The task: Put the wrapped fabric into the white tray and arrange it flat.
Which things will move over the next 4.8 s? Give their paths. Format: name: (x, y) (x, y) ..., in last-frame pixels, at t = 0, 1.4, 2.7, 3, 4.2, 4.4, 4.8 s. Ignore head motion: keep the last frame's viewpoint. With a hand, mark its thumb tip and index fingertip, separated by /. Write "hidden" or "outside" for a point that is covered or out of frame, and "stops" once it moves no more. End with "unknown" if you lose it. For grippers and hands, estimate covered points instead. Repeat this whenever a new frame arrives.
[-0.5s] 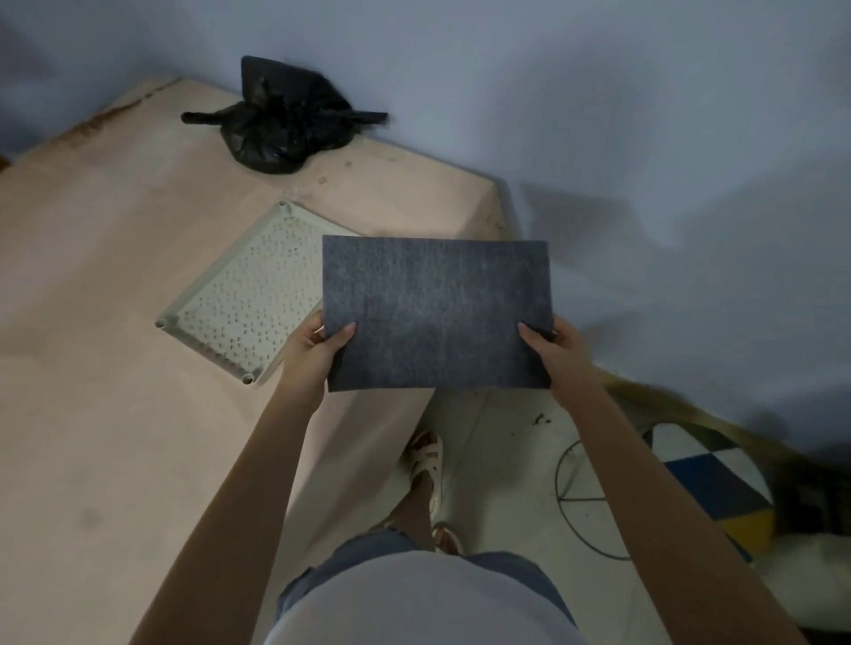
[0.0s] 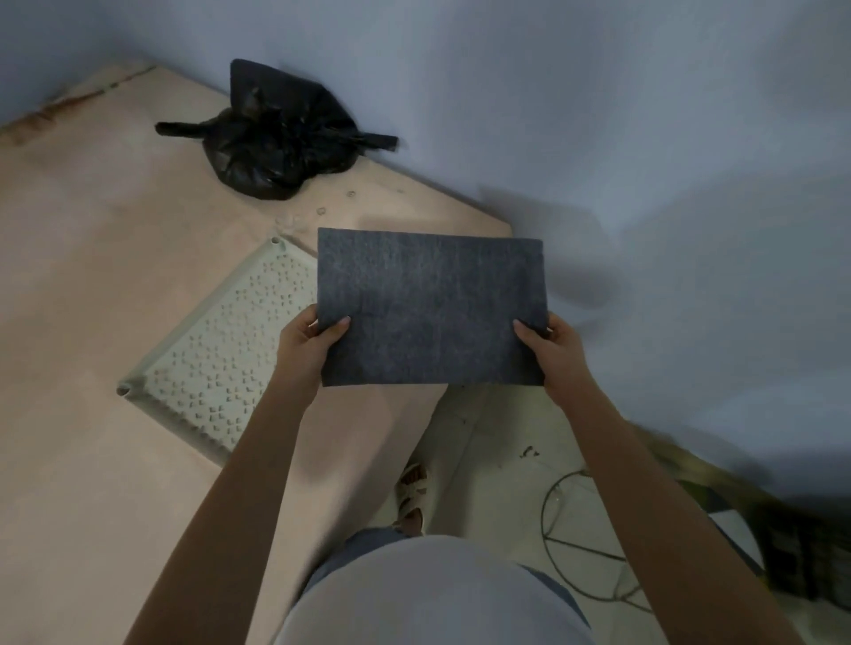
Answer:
dark gray rectangular fabric sheet: (432, 309) (309, 291) (273, 331) (267, 333) (262, 341) (258, 340) (264, 346)
left hand: (348, 320)/(346, 303) (257, 354)/(246, 353) (218, 403)/(209, 409) (209, 408)/(189, 412) (255, 340)/(213, 334) (252, 342)/(210, 338) (280, 307)/(246, 292)
right hand: (513, 321)/(516, 313) (329, 237)/(325, 240) (299, 273)/(297, 270) (292, 276)/(289, 273) (269, 286)/(256, 279) (254, 290)/(238, 286) (284, 278)/(282, 282)

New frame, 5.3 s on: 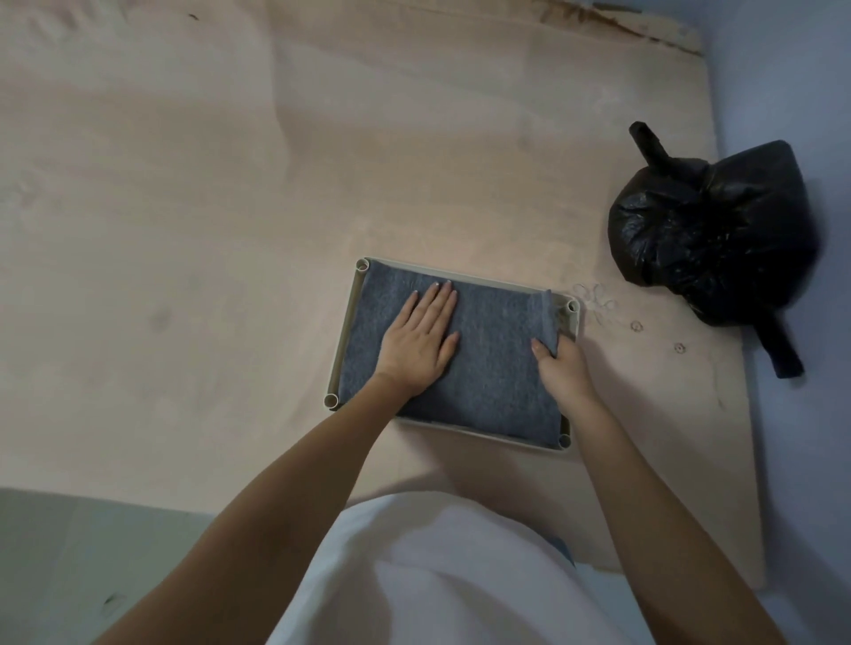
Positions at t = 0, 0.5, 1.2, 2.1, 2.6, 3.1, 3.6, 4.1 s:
left hand: (454, 333)/(447, 293) (399, 338)/(397, 294) (359, 379)/(364, 320) (423, 346)/(424, 306) (425, 344)/(419, 303) (424, 339)/(403, 292) (435, 410)/(429, 327) (410, 408)/(414, 323)
right hand: (535, 337)/(532, 334) (534, 334)/(535, 330) (533, 341)/(539, 327) (528, 344)/(557, 320) (490, 334)/(522, 302) (509, 339)/(543, 310) (475, 415)/(503, 329) (519, 432)/(525, 343)

